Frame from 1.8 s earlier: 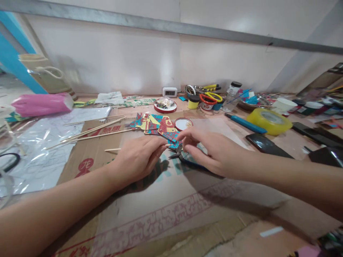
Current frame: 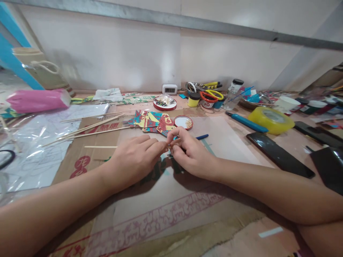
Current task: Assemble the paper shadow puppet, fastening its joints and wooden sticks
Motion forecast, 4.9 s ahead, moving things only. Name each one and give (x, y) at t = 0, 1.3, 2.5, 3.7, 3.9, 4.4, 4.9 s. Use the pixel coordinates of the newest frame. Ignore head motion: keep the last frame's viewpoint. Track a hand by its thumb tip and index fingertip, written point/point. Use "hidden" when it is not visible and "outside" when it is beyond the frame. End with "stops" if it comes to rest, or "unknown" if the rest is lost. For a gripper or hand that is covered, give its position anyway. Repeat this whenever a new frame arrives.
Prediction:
blue-handled pliers: (197, 140) (197, 140) (197, 140) (186, 158) (184, 155) (190, 147) (189, 148)
thin wooden stick: (114, 147) (113, 148) (113, 147) (115, 149) (113, 149) (115, 141) (119, 140)
left hand: (161, 150)/(163, 150) (162, 148)/(163, 147) (161, 152)/(164, 151) (160, 143)/(157, 149) (161, 141)/(161, 142) (160, 138)/(157, 143) (163, 144)/(162, 145)
right hand: (174, 150)/(168, 143) (173, 146)/(169, 142) (171, 153)/(168, 145) (197, 176)/(184, 148) (198, 161)/(183, 149) (189, 150)/(184, 133) (184, 156)/(181, 136)

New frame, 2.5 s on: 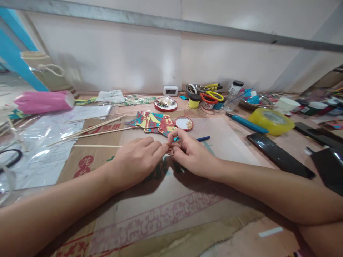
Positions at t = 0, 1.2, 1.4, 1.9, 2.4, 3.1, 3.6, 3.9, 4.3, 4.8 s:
blue-handled pliers: (199, 141) (187, 158) (185, 155) (191, 147) stops
thin wooden stick: (116, 146) (118, 149) (116, 148) (118, 141) (122, 140) (119, 145) (118, 148) (118, 149) (119, 147) (120, 145)
left hand: (162, 152)/(165, 151) (161, 143)/(159, 149) (162, 141)/(163, 142) (162, 139)/(158, 143) (164, 144)/(164, 145) (166, 147)/(163, 148) (164, 146)/(164, 144) (164, 145)/(162, 147) stops
right hand: (172, 153)/(169, 145) (197, 176)/(185, 148) (198, 162)/(184, 150) (189, 150)/(185, 133) (185, 156)/(182, 137) stops

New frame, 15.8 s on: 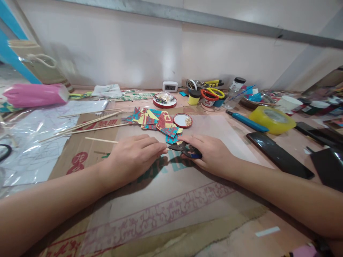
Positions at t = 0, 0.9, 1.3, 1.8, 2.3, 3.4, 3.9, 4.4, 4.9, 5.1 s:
thin wooden stick: (116, 142) (113, 145) (113, 146) (109, 144) (113, 145) (111, 145) (114, 143) (114, 143) (115, 146) (114, 147)
left hand: (166, 150)/(163, 149) (163, 146)/(160, 148) (165, 147)/(160, 147) (161, 152)/(163, 148) (163, 144)/(158, 147) (159, 147)/(162, 147) (159, 139)/(159, 143) (162, 143)/(158, 146) (162, 145)/(159, 149) (162, 145)/(158, 149)

